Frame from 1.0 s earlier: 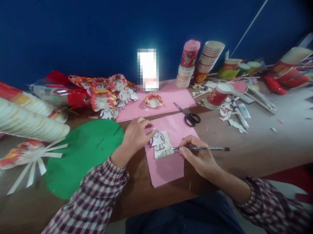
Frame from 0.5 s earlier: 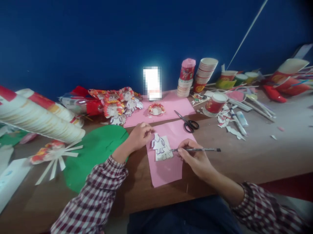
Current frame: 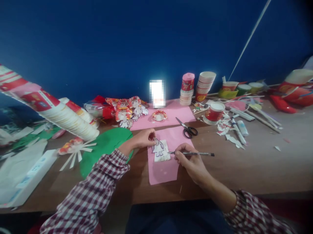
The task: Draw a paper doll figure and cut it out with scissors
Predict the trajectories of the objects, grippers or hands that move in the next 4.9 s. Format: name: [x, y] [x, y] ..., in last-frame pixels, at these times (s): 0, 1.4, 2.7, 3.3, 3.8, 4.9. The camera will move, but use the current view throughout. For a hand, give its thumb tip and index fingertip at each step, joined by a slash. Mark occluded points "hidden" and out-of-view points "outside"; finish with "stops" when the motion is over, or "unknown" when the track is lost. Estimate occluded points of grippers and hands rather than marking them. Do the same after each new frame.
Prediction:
black and silver pen: [193, 153] hidden hidden hidden [185, 128] [185, 128]
black-handled scissors: [186, 129] [186, 129] [183, 127] [167, 131] [173, 129] [175, 132]
outlined paper doll cutout: [157, 146] [139, 133] [146, 130] [147, 130] stops
left hand: [156, 143]/[156, 138] [144, 125]/[143, 123] [148, 125]/[146, 124] [150, 126]/[149, 123] [151, 126]/[151, 125] [152, 127]/[151, 125]

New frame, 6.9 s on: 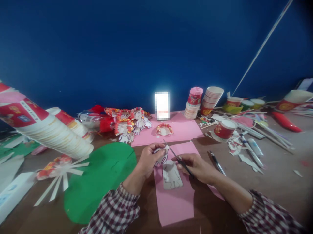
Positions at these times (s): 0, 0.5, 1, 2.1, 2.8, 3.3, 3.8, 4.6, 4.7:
black-handled scissors: [179, 159] [179, 160] [179, 160] [187, 145] [187, 148] [185, 150] [183, 154] [192, 145] [192, 144]
outlined paper doll cutout: [163, 155] [164, 156] [164, 156] [146, 147] stops
white card with traced figure: [172, 175] [172, 175] [172, 175] [172, 175] [172, 175] [172, 175] [172, 175] [182, 153] [183, 152]
left hand: [166, 150]/[164, 147] [167, 152]/[165, 148] [167, 152]/[165, 149] [132, 196]/[133, 181] unknown
right hand: [176, 167]/[172, 165] [176, 167]/[173, 165] [176, 168]/[175, 167] [182, 150]/[181, 146] [183, 151]/[180, 147] [180, 156]/[177, 149] [178, 159]/[176, 153] [186, 151]/[185, 142] [187, 150]/[186, 141]

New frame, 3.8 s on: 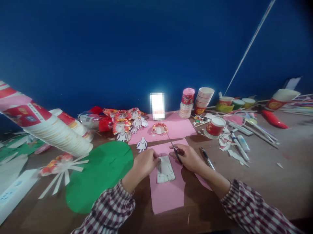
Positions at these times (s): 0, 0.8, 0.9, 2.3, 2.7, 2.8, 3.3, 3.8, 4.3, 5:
black-handled scissors: [175, 150] [182, 141] [183, 140] [180, 143] [172, 150] stops
white card with traced figure: [165, 169] [173, 149] [173, 148] [169, 149] [160, 143] [158, 143] stops
left hand: [159, 159]/[158, 159] [166, 142]/[166, 145] [165, 143]/[167, 147] [171, 152]/[172, 149] [162, 144]/[163, 141] [161, 143]/[161, 141] stops
right hand: [170, 154]/[169, 149] [177, 147]/[177, 139] [177, 146]/[178, 138] [173, 148]/[174, 140] [169, 155]/[166, 147] [168, 156]/[164, 150] [168, 158]/[166, 157] [169, 156]/[168, 158] [169, 156]/[167, 158] [169, 156]/[166, 154]

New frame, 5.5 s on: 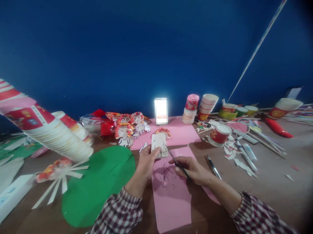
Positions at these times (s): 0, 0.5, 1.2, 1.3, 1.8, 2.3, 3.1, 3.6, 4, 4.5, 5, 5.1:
white card with traced figure: [159, 146] [160, 145] [160, 152] stops
left hand: [161, 147]/[160, 145] [161, 148]/[160, 145] [165, 150]/[164, 149] [166, 150]/[164, 149] [169, 151]/[168, 152] [169, 151]/[166, 149] stops

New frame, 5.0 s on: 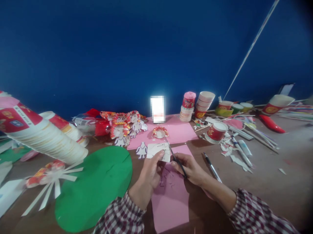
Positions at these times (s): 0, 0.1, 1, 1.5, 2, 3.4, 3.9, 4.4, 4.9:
white card with traced figure: [158, 152] [158, 152] [159, 152] [158, 151] [156, 150] [157, 150] [156, 150] [157, 147] [157, 146]

